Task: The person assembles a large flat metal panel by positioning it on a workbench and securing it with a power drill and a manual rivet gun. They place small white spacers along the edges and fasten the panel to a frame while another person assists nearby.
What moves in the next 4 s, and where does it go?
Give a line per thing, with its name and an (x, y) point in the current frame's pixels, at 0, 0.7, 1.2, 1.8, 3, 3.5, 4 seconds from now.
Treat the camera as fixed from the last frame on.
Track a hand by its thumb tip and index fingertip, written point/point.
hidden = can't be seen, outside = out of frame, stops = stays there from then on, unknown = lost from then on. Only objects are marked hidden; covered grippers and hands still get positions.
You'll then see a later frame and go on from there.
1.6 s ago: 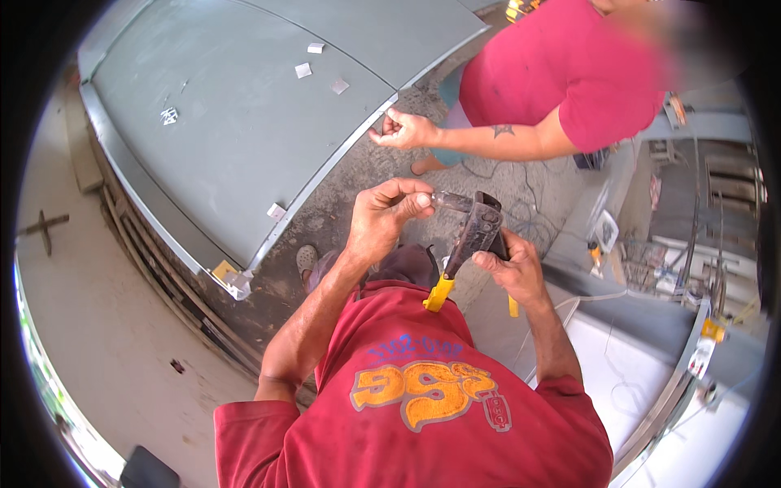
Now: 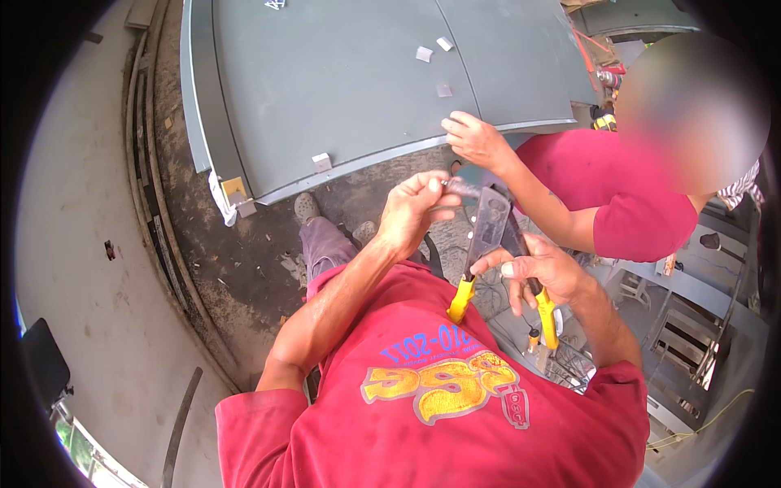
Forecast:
rivet gun with yellow handles: (491, 232) (462, 196) (474, 185) (458, 188) (384, 163) stops
small metal angle bracket: (322, 161) (322, 161) (317, 159) (330, 183) (342, 173) (345, 174) (334, 171)
small silver rivet: (442, 182) (414, 152) (428, 140) (413, 146) hidden hidden hidden
left hand: (441, 176)/(449, 174) (409, 152)/(417, 150) (318, 165)/(306, 149) (328, 186)/(313, 175) (341, 180)/(342, 180) (346, 180)/(345, 180) (337, 195)/(338, 172)
right hand: (514, 267)/(490, 242) (459, 215)/(456, 205) (469, 206)/(458, 188) (452, 208)/(446, 197) (373, 176)/(395, 183) (359, 175)/(387, 179) (364, 172)/(388, 180)

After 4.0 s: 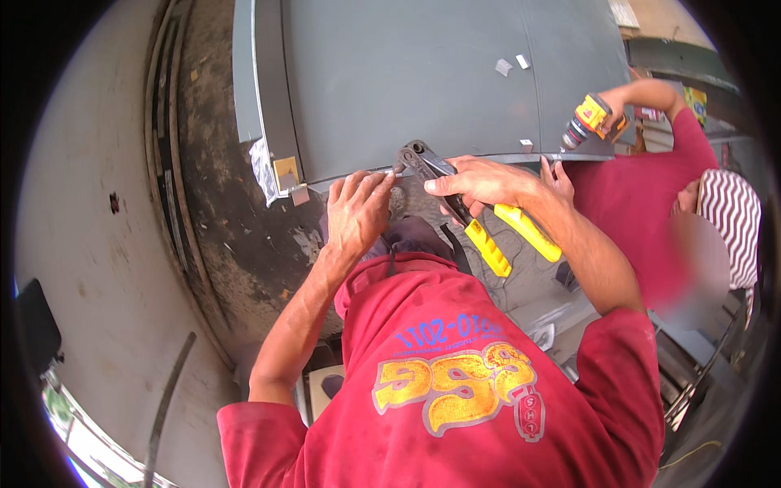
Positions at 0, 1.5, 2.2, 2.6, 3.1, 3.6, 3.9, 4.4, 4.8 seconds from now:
rivet gun with yellow handles: (442, 178) (356, 213) (338, 192) (340, 193) (335, 191) (353, 212) (354, 200) (354, 175) (359, 179)
small metal angle bracket: (389, 173) (376, 164) (384, 166) (383, 167) (383, 167) (382, 172) (383, 172) (385, 180) (387, 172)
left hand: (386, 196)/(393, 174) (355, 169)/(377, 154) (370, 166)/(382, 154) (367, 166)/(383, 156) (364, 168)/(381, 157) (364, 169)/(379, 162) (364, 168)/(381, 160) (360, 172)/(382, 159) (364, 164)/(384, 150)
right hand: (428, 185)/(442, 193) (368, 212)/(345, 198) (352, 192)/(333, 175) (354, 194)/(335, 179) (349, 189)/(328, 178) (361, 210)/(344, 199) (350, 202)/(345, 191) (350, 179)/(348, 164) (352, 181)/(351, 166)

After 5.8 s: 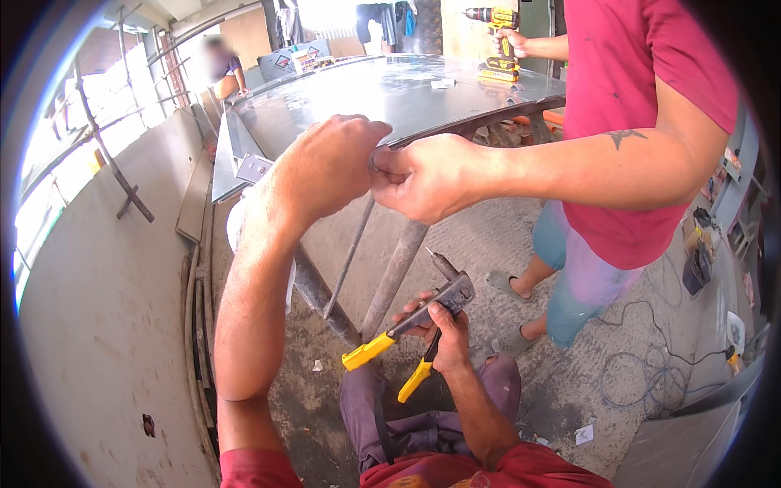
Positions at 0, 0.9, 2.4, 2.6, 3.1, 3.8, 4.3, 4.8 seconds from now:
rivet gun with yellow handles: (437, 307) (432, 334) (256, 213) (250, 199) (231, 202) (210, 207) (263, 200) (693, 239)
small silver rivet: (430, 251) (398, 308) (204, 244) (209, 241) (201, 247) (188, 254) (203, 260) (525, 298)
left hand: (359, 169)/(380, 136) (229, 188)/(242, 133) (224, 256)/(240, 244) (223, 257)/(238, 242) (222, 255)/(239, 238) (224, 258)/(241, 240) (207, 245)/(218, 240) (407, 229)/(405, 256)
right hand: (433, 307)/(424, 296) (425, 342)/(420, 340) (230, 220)/(281, 199) (221, 210)/(269, 191) (201, 209)/(256, 192) (179, 217)/(242, 196) (227, 218)/(292, 190) (728, 265)/(653, 215)

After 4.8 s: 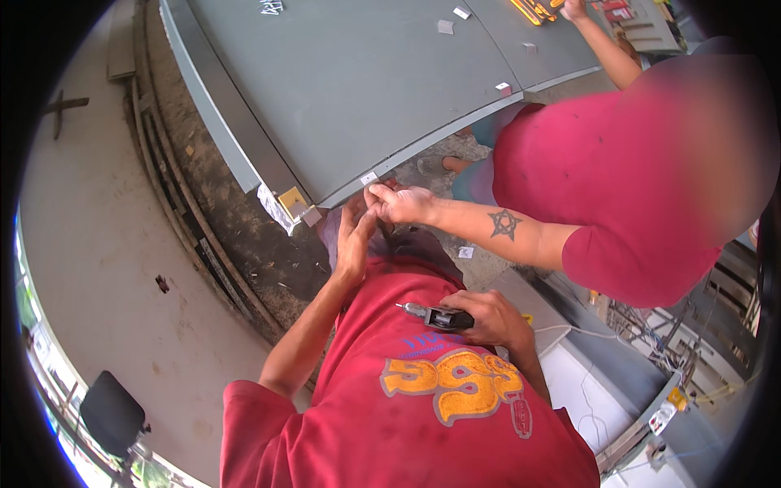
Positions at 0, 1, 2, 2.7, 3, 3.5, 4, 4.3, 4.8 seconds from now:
rivet gun with yellow handles: (447, 318) (469, 292) (461, 296) (457, 297) (477, 258) (476, 171) (438, 151) (451, 155) (460, 177)
small metal angle bracket: (369, 178) (398, 204) hidden hidden (400, 204) (386, 166) stops
small silver rivet: (399, 305) (420, 288) (416, 289) (410, 289) hidden hidden hidden hidden hidden
left hand: (372, 212)/(367, 201) (405, 218)/(401, 213) (404, 228)/(398, 225) (401, 220)/(397, 216) (411, 222)/(412, 223) (397, 178)/(397, 180) (399, 176)/(398, 174) (402, 178)/(403, 172) (391, 189)/(392, 185)
right hand: (449, 330)/(445, 304) (479, 302)/(464, 278) (470, 306)/(458, 280) (465, 307)/(453, 282) (471, 278)/(473, 254) (463, 177)/(471, 158) (436, 162)/(442, 142) (451, 170)/(456, 147) (459, 180)/(454, 182)

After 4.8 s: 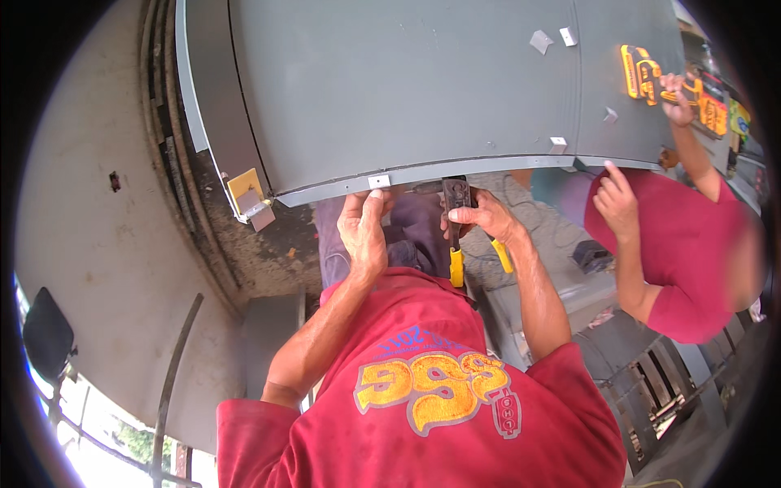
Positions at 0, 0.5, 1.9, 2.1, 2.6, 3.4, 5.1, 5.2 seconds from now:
rivet gun with yellow handles: (456, 210) (430, 214) (400, 236) (398, 235) (394, 232) (396, 229) (385, 243) (384, 243)
small metal angle bracket: (378, 182) (372, 186) (360, 211) (358, 205) (367, 190) (373, 186) stops
left hand: (374, 194)/(378, 187) (356, 190)/(367, 196) (345, 220)/(345, 218) (348, 217)/(345, 216) (360, 204)/(350, 203) (363, 203)/(362, 188) (420, 291)/(391, 277) (422, 297)/(402, 285)
right hand: (454, 216)/(447, 209) (433, 198)/(409, 199) (409, 214)/(384, 233) (408, 216)/(383, 234) (407, 214)/(379, 231) (405, 210)/(381, 230) (394, 228)/(368, 229) (394, 228)/(369, 229)

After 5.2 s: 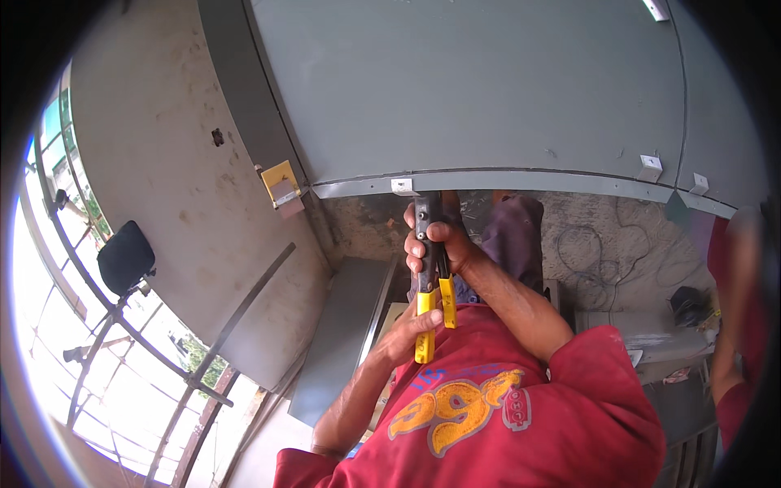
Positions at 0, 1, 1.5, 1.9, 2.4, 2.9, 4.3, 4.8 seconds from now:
rivet gun with yellow handles: (426, 242) (455, 234) (442, 236) (440, 233) (435, 235) (429, 242) (396, 189) (367, 188)
left hand: (440, 312)/(447, 287) (457, 307)/(473, 295) (449, 335)/(462, 291) (443, 331)/(452, 291) (443, 326)/(442, 295) (440, 348)/(440, 328) (374, 255)/(369, 240) (355, 255)/(350, 250)
right hand: (435, 229)/(414, 223) (436, 252)/(452, 239) (449, 220)/(439, 226) (462, 217)/(437, 230) (450, 225)/(439, 214) (451, 227)/(435, 231) (432, 196)/(391, 195) (400, 197)/(376, 200)

